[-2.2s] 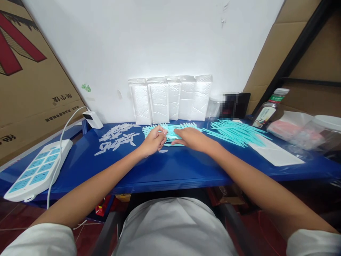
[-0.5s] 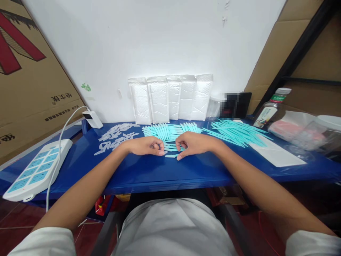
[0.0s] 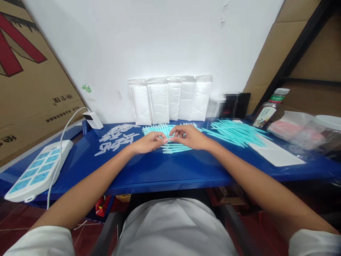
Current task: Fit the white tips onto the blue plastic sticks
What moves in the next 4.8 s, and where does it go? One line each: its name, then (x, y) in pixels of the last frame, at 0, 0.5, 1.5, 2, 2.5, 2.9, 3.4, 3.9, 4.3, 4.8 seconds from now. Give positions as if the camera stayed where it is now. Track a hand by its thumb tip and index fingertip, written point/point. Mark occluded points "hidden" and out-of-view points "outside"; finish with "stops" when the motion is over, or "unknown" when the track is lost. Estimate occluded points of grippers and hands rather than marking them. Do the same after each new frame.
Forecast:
blue plastic stick: hidden hidden (206, 127) (179, 127) (178, 127) (176, 129) (178, 140) hidden hidden hidden
white plastic tip: (168, 140) (168, 138) (171, 132) (168, 125) (169, 125) (170, 128) hidden hidden hidden hidden
left hand: (170, 142)/(165, 144) (170, 136)/(168, 147) (167, 132)/(172, 136) (162, 127)/(169, 125) (164, 128)/(171, 126) (166, 129)/(171, 128) (159, 130)/(162, 128) (169, 133)/(166, 134) (169, 131)/(170, 136) (171, 133)/(171, 139)
right hand: (170, 141)/(171, 139) (170, 137)/(167, 137) (210, 130)/(212, 131) (182, 131)/(184, 132) (179, 133)/(182, 133) (175, 135)/(177, 135) (181, 139)/(181, 142) (174, 134)/(171, 132) (170, 143)/(165, 135) (172, 136)/(173, 130)

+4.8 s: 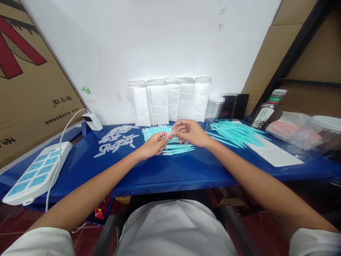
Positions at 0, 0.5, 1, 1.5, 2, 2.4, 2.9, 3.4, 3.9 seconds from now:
blue plastic stick: hidden (211, 132) (203, 132) (182, 134) (180, 134) (180, 135) (179, 137) (175, 136) (175, 141)
left hand: (170, 133)/(170, 140) (168, 133)/(167, 142) (167, 134)/(165, 144) (169, 137)/(168, 145) (170, 138)/(169, 146) (170, 138)/(169, 147) (171, 139)/(170, 148) (166, 133)/(165, 139) (162, 136)/(166, 133)
right hand: (172, 136)/(172, 130) (201, 128)/(205, 128) (205, 137)/(207, 137) (187, 134)/(187, 134) (186, 136)/(185, 136) (186, 136)/(186, 136) (185, 139)/(184, 138) (177, 142)/(179, 140) (173, 140)/(174, 140)

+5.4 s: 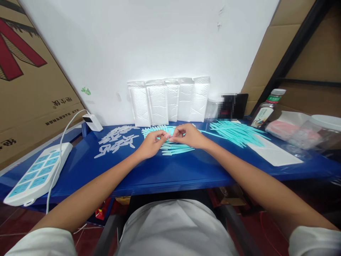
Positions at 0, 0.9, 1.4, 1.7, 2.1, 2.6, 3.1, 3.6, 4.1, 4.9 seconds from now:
blue plastic stick: hidden (204, 115) (178, 126) (177, 128) (175, 134) (176, 142) hidden hidden hidden hidden
blue plastic stick: hidden hidden hidden hidden hidden hidden hidden hidden (220, 127) (178, 128)
white plastic tip: (169, 137) (163, 133) (162, 133) (163, 133) (165, 136) hidden hidden hidden hidden hidden
left hand: (170, 136)/(169, 141) (163, 132)/(164, 137) (163, 132)/(163, 139) (163, 133)/(163, 139) (165, 136)/(165, 142) (153, 131)/(158, 129) (160, 137)/(164, 130) (163, 130)/(162, 137) (163, 130)/(164, 135) (163, 130)/(165, 133)
right hand: (169, 140)/(174, 140) (205, 119)/(204, 119) (185, 128)/(180, 127) (185, 129)/(181, 129) (178, 135)/(175, 136) (178, 141)/(177, 141) (178, 132)/(178, 134) (193, 121)/(191, 122) (222, 132)/(221, 129) (183, 128)/(183, 129)

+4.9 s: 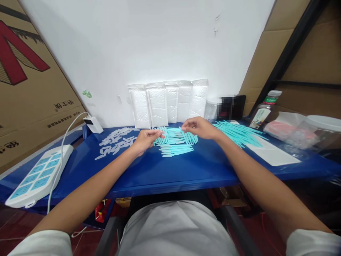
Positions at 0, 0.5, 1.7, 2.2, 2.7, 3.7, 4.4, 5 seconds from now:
blue plastic stick: (178, 129) (175, 130) (175, 142) hidden hidden hidden hidden hidden
blue plastic stick: hidden hidden hidden hidden hidden (197, 121) (174, 130) (174, 131)
white plastic tip: hidden hidden hidden (156, 151) (157, 149) (159, 139) (159, 135) (160, 135)
left hand: (163, 132)/(165, 134) (163, 131)/(163, 139) (139, 119)/(144, 128) (152, 125)/(149, 131) (157, 153)/(153, 152) (161, 139)/(161, 145) (161, 136)/(156, 142) (162, 136)/(157, 142)
right hand: (182, 130)/(182, 131) (180, 131)/(180, 132) (176, 136)/(177, 139) (180, 133)/(181, 136) (190, 123)/(190, 125) (198, 126)/(198, 127) (181, 132)/(178, 132) (180, 133)/(177, 134)

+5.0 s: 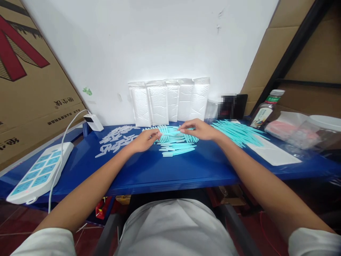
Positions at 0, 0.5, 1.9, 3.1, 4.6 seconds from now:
blue plastic stick: hidden hidden (215, 132) (179, 126) (177, 141)
left hand: (163, 134)/(157, 141) (162, 133)/(158, 140) (157, 125)/(157, 132) (162, 130)/(162, 135) (144, 122)/(141, 125)
right hand: (181, 132)/(178, 133) (182, 130)/(179, 131) (212, 135)/(216, 133) (184, 128)/(180, 125) (179, 142)/(178, 142)

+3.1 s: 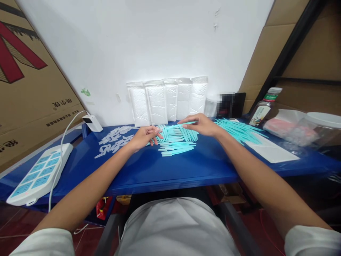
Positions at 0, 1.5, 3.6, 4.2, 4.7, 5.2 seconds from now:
blue plastic stick: (177, 126) (176, 141) hidden hidden hidden hidden
handful of white tips: hidden hidden (127, 134) (127, 133) (111, 132) (137, 144)
bunch of blue sticks: hidden (223, 127) (220, 127) (220, 116) (216, 113) (213, 116)
left hand: (161, 130)/(161, 135) (143, 123)/(140, 125) (131, 131)/(127, 134) (130, 129)/(125, 132) (114, 117)/(115, 125) (147, 142)/(140, 147)
right hand: (183, 128)/(178, 125) (178, 142)/(178, 142) (212, 130)/(221, 125) (217, 120)/(221, 120) (213, 114)/(216, 117) (210, 117)/(213, 119)

